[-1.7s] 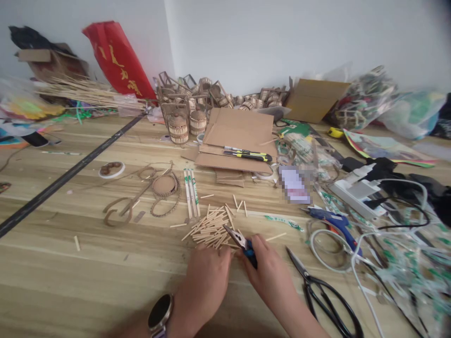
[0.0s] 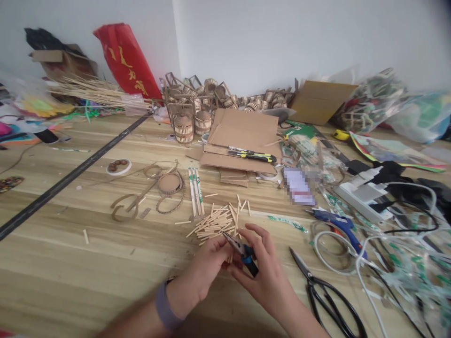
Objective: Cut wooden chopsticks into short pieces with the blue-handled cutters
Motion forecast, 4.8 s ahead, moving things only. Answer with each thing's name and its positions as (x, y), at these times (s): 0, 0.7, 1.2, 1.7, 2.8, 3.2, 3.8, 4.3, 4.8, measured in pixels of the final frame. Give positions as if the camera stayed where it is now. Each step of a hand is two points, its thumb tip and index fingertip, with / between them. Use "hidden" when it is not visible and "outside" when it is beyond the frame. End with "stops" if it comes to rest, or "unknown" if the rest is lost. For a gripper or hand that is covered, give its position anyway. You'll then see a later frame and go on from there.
blue-handled cutting pliers: (248, 258) (246, 264) (254, 256) (255, 265) (251, 265) (252, 265) (250, 265) (251, 264) (259, 255)
wooden chopstick: (235, 233) (234, 225) (225, 218) (243, 239) (244, 240) (245, 240) (242, 241) (243, 239) (247, 253)
short wooden stick piece: (229, 256) (233, 252) (216, 255) (230, 250) (231, 251) (232, 250) (230, 251) (230, 249) hidden
left hand: (242, 244)/(241, 251) (240, 241)/(241, 253) (230, 231)/(230, 243) (240, 251)/(238, 278) (239, 254)/(236, 278) (240, 253)/(239, 268) (238, 249)/(238, 267) (238, 247)/(238, 265) (230, 249)/(234, 258)
right hand: (236, 262)/(238, 233) (242, 254)/(236, 268) (257, 281)/(243, 262) (265, 294)/(248, 279) (262, 293)/(247, 279) (258, 290)/(247, 282) (262, 298)/(246, 284) (255, 291)/(241, 276) (253, 252)/(247, 248)

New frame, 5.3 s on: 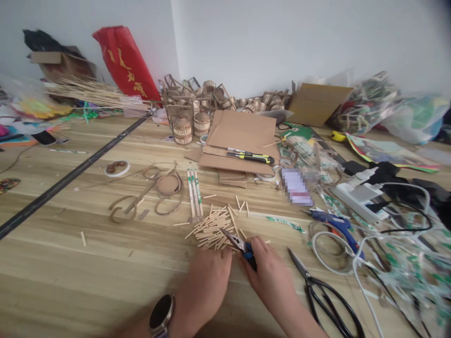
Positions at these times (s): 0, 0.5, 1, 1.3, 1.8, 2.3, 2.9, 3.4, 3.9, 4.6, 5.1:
blue-handled cutting pliers: (247, 252) (245, 251) (243, 249) (253, 247) (259, 269) (250, 272) (249, 270) (251, 269) (252, 274) (254, 274) (277, 256)
wooden chopstick: (245, 250) (244, 250) (243, 249) (238, 248) (233, 220) (244, 240) (245, 242) (248, 244) (246, 246) (249, 248) (239, 252)
left hand: (220, 257)/(229, 257) (217, 258)/(226, 257) (215, 259)/(223, 256) (227, 249)/(228, 258) (225, 231)/(227, 246) (234, 249)/(227, 269) (235, 254)/(230, 272) (238, 257)/(229, 275) (239, 256)/(239, 275) (241, 258)/(238, 279) (233, 253)/(232, 266)
right hand: (242, 251)/(244, 252) (241, 253)/(243, 253) (241, 252)/(241, 251) (246, 246)/(242, 244) (250, 284)/(243, 276) (247, 291)/(243, 286) (246, 290)/(241, 287) (239, 274)/(242, 282) (246, 289)/(240, 285) (239, 280)/(242, 285) (263, 248)/(256, 237)

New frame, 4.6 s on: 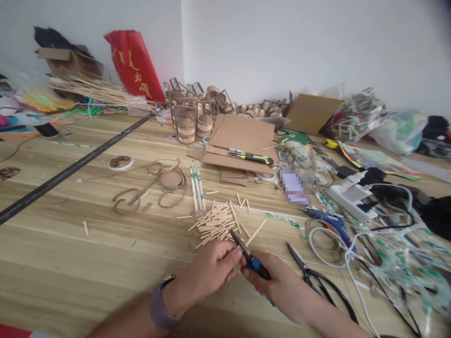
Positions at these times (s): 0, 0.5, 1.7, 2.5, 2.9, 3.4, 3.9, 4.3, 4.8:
blue-handled cutting pliers: (255, 264) (277, 246) (256, 261) (252, 255) (249, 250) (248, 261) (245, 255) (263, 255) (257, 255)
wooden chopstick: (251, 238) (241, 244) (241, 264) (235, 241) (235, 240) (235, 235) (232, 230) (236, 235) (236, 237)
short wooden stick piece: hidden hidden (234, 269) (233, 254) (234, 254) (235, 250) (231, 245) (228, 248) (227, 250)
left hand: (244, 247)/(240, 268) (234, 244)/(233, 258) (245, 250)/(241, 269) (246, 240)/(243, 245) (244, 239)/(244, 247) (241, 237)/(240, 251) (237, 232)/(236, 243) (240, 237)/(238, 251) (240, 239)/(234, 258)
right hand: (241, 269)/(243, 274) (264, 239)/(257, 229) (248, 266)/(235, 246) (234, 257)/(245, 231) (231, 256)/(244, 227) (253, 239)/(236, 262) (252, 282)/(237, 259) (276, 281)/(256, 265) (270, 285)/(250, 266)

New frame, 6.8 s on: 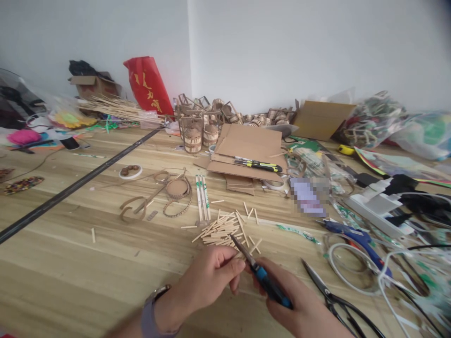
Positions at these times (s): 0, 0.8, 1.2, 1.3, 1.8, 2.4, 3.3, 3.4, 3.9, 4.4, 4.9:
blue-handled cutting pliers: (260, 272) (259, 272) (260, 272) (258, 273) (258, 270) (257, 269) (256, 271) (256, 267) (278, 269) (263, 269) (258, 264)
wooden chopstick: (250, 251) (249, 251) (249, 252) (249, 251) (248, 249) (247, 249) (247, 249) (246, 246) (253, 267) hidden hidden
short wooden stick piece: (237, 257) (236, 255) (237, 255) (236, 254) (235, 251) (231, 254) (233, 255) (231, 252) (245, 263) hidden hidden
left hand: (248, 258)/(236, 287) (244, 257)/(237, 280) (244, 256)/(236, 278) (243, 255)/(234, 276) (240, 254)/(236, 269) (243, 252)/(235, 268) (241, 250)/(234, 266) (239, 246)/(232, 262) (246, 264)/(244, 280) (242, 267)/(246, 269) (230, 268)/(237, 271)
right hand: (272, 305)/(245, 276) (268, 304)/(251, 285) (266, 301)/(252, 287) (264, 300)/(252, 291) (262, 297)/(246, 271) (259, 299)/(250, 286) (256, 295)/(248, 286) (255, 292)/(247, 281) (264, 265)/(256, 257) (260, 269)/(254, 266) (260, 268)/(250, 262)

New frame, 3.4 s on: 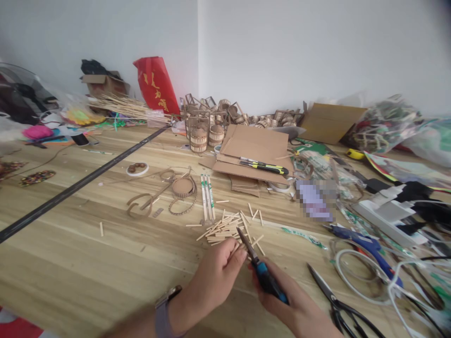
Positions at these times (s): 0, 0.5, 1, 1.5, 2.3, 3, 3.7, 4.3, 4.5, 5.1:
blue-handled cutting pliers: (261, 269) (285, 273) (269, 272) (263, 267) (285, 260) (265, 276) (277, 260) (301, 248) (298, 246) (285, 248)
wooden chopstick: (252, 247) (258, 269) hidden hidden (261, 266) hidden hidden hidden hidden hidden
short wooden stick piece: (236, 253) (250, 265) hidden hidden (257, 264) hidden hidden hidden hidden hidden
pile of short chopstick pieces: (226, 228) (226, 228) (226, 228) (226, 228) (226, 228) (226, 228) (226, 228) (230, 233) (227, 231) (230, 239)
left hand: (245, 247)/(237, 263) (251, 265)/(248, 281) (247, 268)/(250, 270) (234, 269)/(240, 272) (265, 262)/(261, 286) (262, 261)/(257, 279) (237, 239)/(235, 255) (258, 276)/(268, 275) (253, 263)/(263, 265) (217, 243)/(223, 246)
right hand: (260, 294)/(252, 282) (270, 267)/(261, 259) (265, 271)/(258, 268) (264, 271)/(254, 264) (269, 260)/(265, 264) (255, 279)/(252, 271) (262, 260)/(258, 253) (283, 244)/(279, 238) (285, 245)/(281, 240) (275, 247)/(276, 244)

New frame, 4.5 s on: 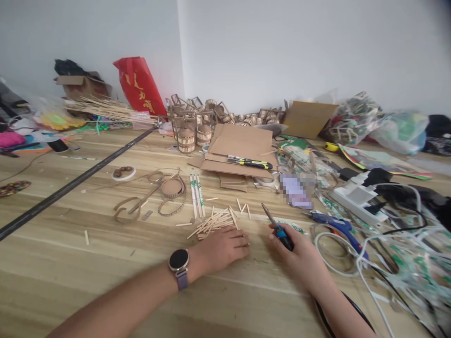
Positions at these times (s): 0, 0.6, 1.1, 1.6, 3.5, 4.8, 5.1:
blue-handled cutting pliers: (280, 233) (270, 236) (270, 231) (274, 235) stops
short wooden stick piece: hidden hidden hidden hidden hidden (168, 232) (181, 237)
green-printed chopstick wrapper: (193, 196) (193, 196) (194, 194) (220, 201) (309, 244) hidden hidden
wooden chopstick: hidden hidden hidden (220, 201) (229, 256) (227, 239) (235, 247)
wooden chopstick: hidden hidden hidden (221, 201) (231, 259) (228, 241) (236, 250)
left hand: (243, 254)/(252, 254) (207, 239)/(214, 241) (198, 209)/(194, 209) (210, 229)/(210, 232) (213, 218)/(215, 231) (175, 217)/(176, 229) (184, 230)/(183, 240)
right hand: (270, 233)/(267, 229) (262, 237)/(263, 234) (265, 234)/(274, 227) (266, 229)/(263, 222) (295, 249)/(293, 247) (242, 245)/(237, 250) (241, 250)/(254, 262)

